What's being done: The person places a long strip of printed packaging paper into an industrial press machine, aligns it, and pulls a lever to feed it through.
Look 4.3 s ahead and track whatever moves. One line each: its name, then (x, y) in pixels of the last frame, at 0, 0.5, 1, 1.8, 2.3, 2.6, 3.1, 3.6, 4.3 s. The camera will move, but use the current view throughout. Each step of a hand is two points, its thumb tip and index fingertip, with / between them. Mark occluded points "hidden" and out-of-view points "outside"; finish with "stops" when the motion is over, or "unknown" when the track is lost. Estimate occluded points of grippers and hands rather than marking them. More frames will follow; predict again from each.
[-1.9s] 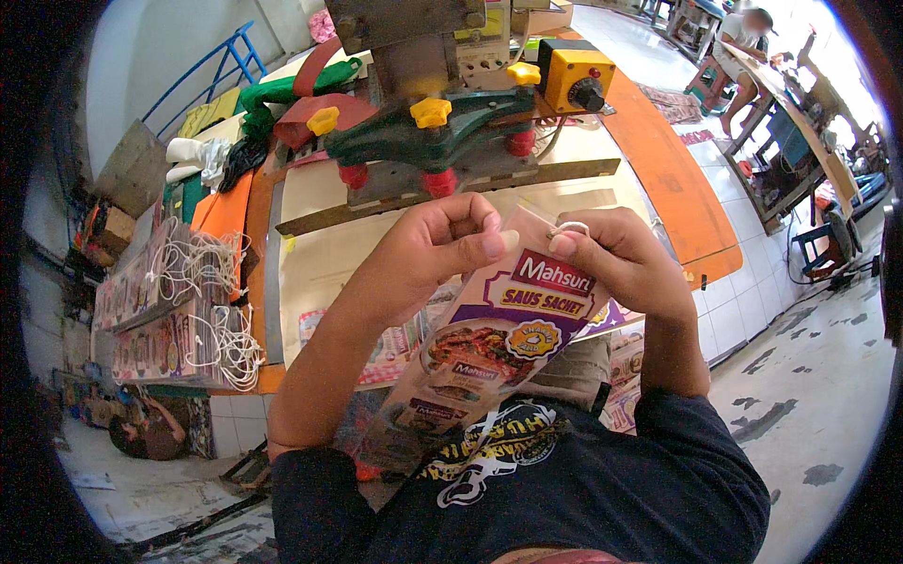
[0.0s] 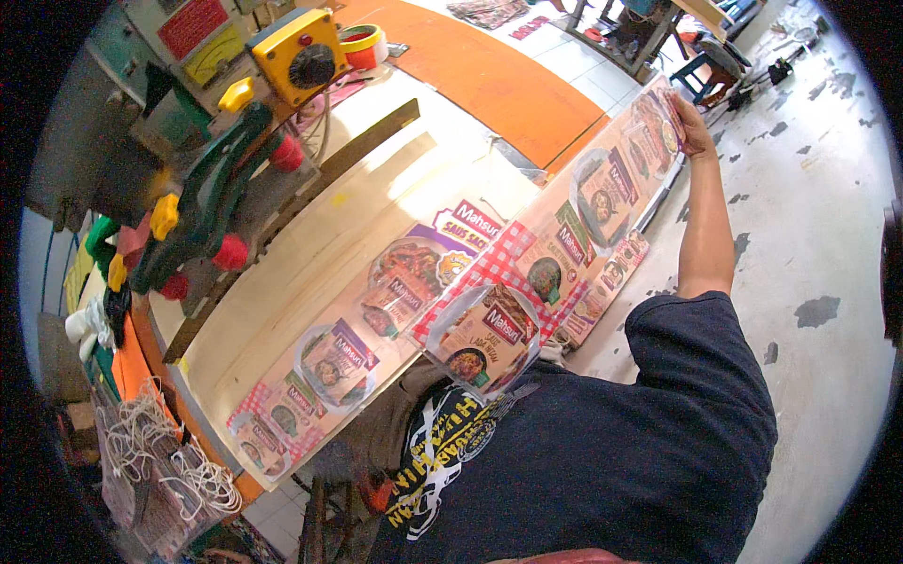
long printed Mahsuri sachet strip: (578, 233) (602, 247) (591, 206) (392, 285) (384, 313) (375, 324) (368, 327) (363, 324) (337, 349)
right hand: (674, 95)/(655, 94) (681, 111)/(664, 111) (687, 103)/(671, 95) (544, 104)/(521, 113) (510, 151)/(503, 158) (505, 146)/(523, 148) (496, 201)/(513, 196) (505, 198)/(511, 159) (462, 323)/(437, 253)

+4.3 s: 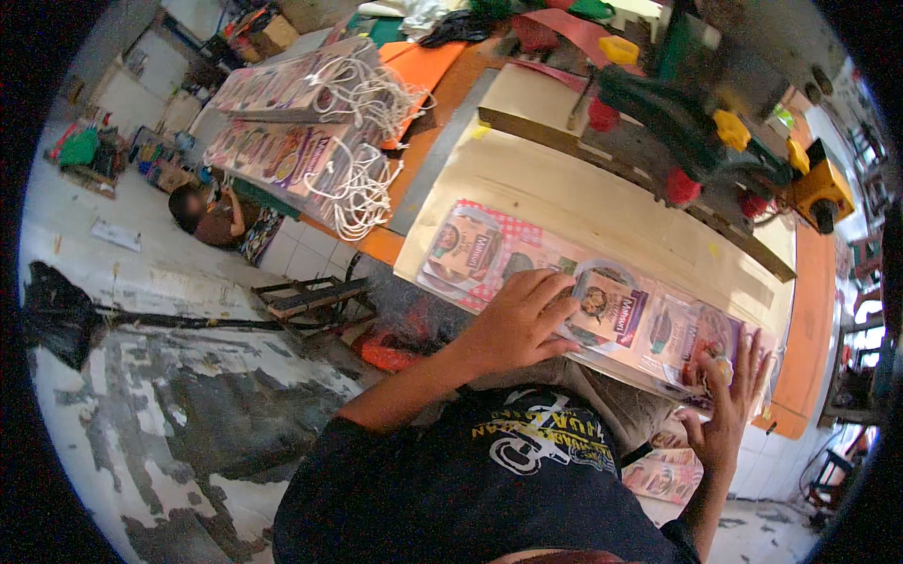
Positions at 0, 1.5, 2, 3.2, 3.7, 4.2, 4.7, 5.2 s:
long printed Mahsuri sachet strip: (607, 303) (474, 199) (572, 214) (688, 286) (680, 288) (657, 335) (654, 324) (672, 274)
left hand: (572, 351)/(573, 306) (574, 399)/(586, 365) (362, 208)/(423, 182) (412, 191)/(429, 179) (400, 172)/(416, 167) (408, 177)/(427, 168) (426, 166)/(445, 160) (413, 148)/(426, 147)
right hand: (679, 407)/(713, 357) (654, 308)/(644, 285) (756, 342)/(744, 318) (835, 360)/(829, 346) (829, 348)/(810, 340) (826, 343)/(799, 338) (821, 340)/(792, 332) (826, 346)/(809, 328)

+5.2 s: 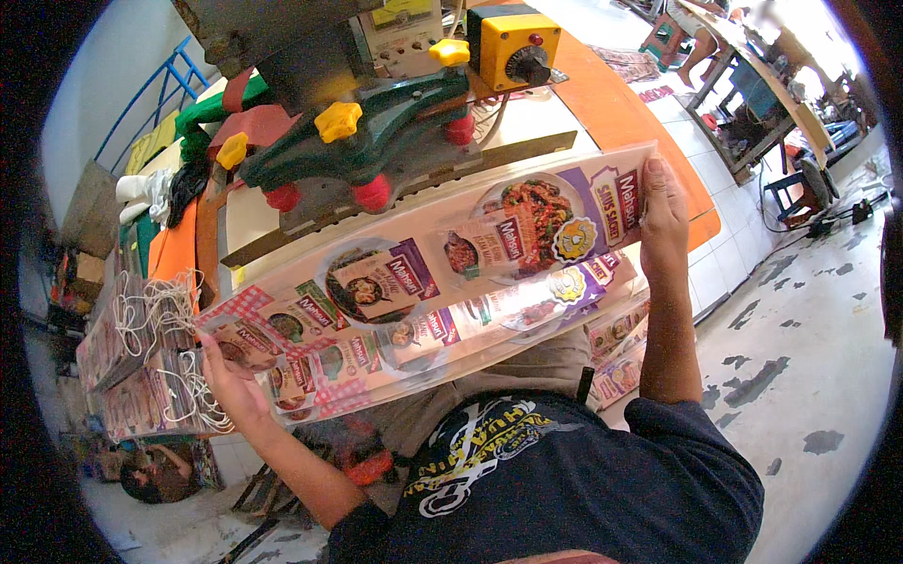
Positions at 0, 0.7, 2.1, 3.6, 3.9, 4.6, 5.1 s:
long printed Mahsuri sachet strip: (430, 265) (450, 314) (428, 294) (415, 243) stops
left hand: (204, 336)/(215, 323) (202, 344)/(221, 336) (237, 343)/(247, 339) (251, 294)/(246, 280) (251, 292)/(247, 277) (261, 290)/(259, 280) (262, 293)/(259, 280)
right hand: (656, 160)/(626, 162) (638, 158)/(600, 177) (587, 217)/(596, 208) (560, 178)/(570, 180) (566, 180)/(575, 182) (574, 175)/(581, 181) (575, 174)/(583, 183)

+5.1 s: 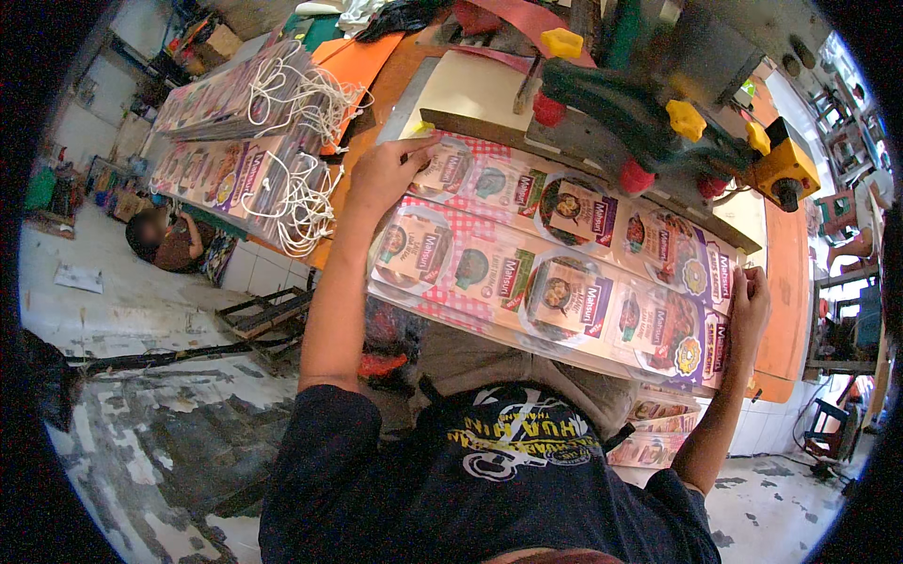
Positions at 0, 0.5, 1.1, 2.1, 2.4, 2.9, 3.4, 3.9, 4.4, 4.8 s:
long printed Mahsuri sachet strip: (581, 303) (581, 303) (581, 303) (569, 310) (562, 320) stops
left hand: (429, 155)/(431, 142) (409, 151)/(414, 138) (405, 154)/(412, 138) (377, 237)/(367, 225) (367, 245)/(357, 237) (375, 205)/(368, 178) (399, 194)/(402, 174) stops
right hand: (743, 271)/(741, 282) (736, 274)/(738, 280) (734, 277)/(736, 282) (727, 354)/(731, 360) (725, 358)/(730, 361) (737, 320)/(748, 314) (727, 296)/(733, 290) (729, 296)/(734, 289) (738, 296)/(744, 295) (743, 291)/(750, 280)

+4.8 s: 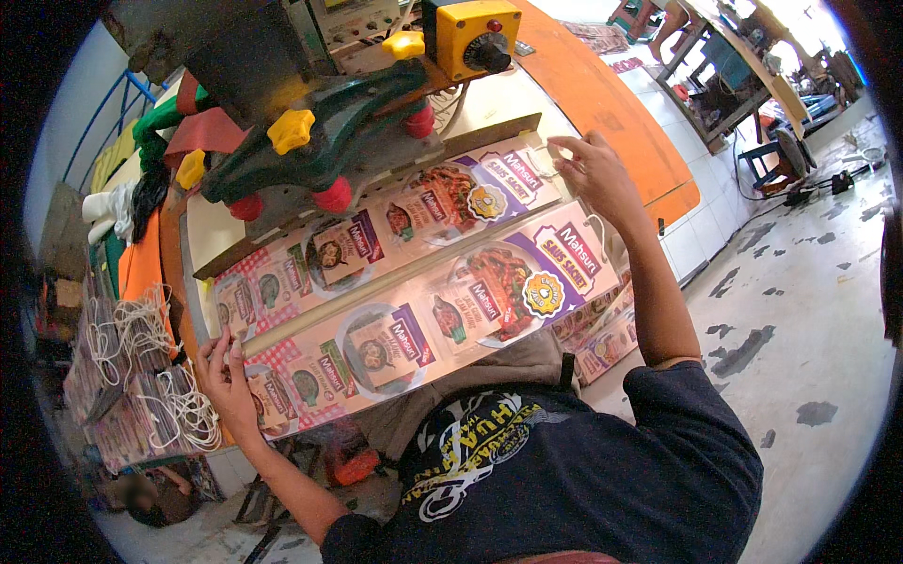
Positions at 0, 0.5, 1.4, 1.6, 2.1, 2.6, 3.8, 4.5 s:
left hand: (232, 348)/(225, 330) (233, 348)/(226, 331) (235, 351)/(229, 335) (238, 346)/(231, 331) (236, 351)/(228, 335) (234, 351)/(227, 332) (227, 319)/(223, 299) (212, 322)/(215, 317)
right hand: (563, 164)/(563, 148) (576, 161)/(585, 158) (550, 182)/(555, 178) (553, 181)/(559, 179) (550, 182)/(555, 180) (549, 184)/(556, 184) (537, 169)/(544, 152) (565, 148)/(562, 165)

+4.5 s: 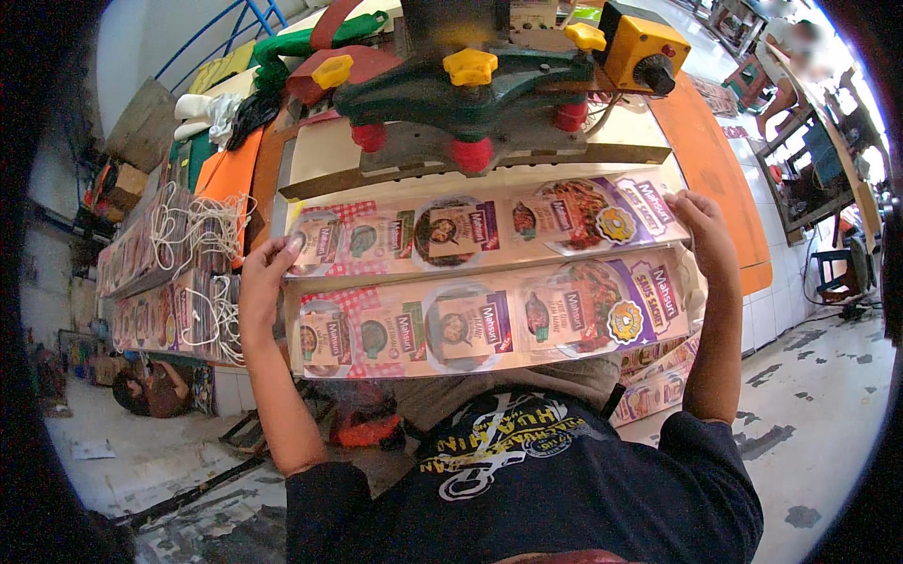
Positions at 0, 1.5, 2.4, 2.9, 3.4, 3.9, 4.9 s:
long printed Mahsuri sachet strip: (487, 226) (595, 278) (600, 263) (527, 283) (528, 355) (500, 363) (504, 385)
left hand: (294, 246)/(295, 243) (520, 315)/(512, 248) (469, 317)/(452, 265) (265, 372)/(257, 336) (224, 334)/(225, 306) (589, 280)/(563, 253) (590, 306)/(567, 308)
right hand: (675, 197)/(668, 212) (519, 255)/(501, 229) (648, 132)/(669, 132) (750, 202)/(723, 200) (701, 240)/(666, 245) (631, 280)/(605, 268) (617, 324)/(612, 305)

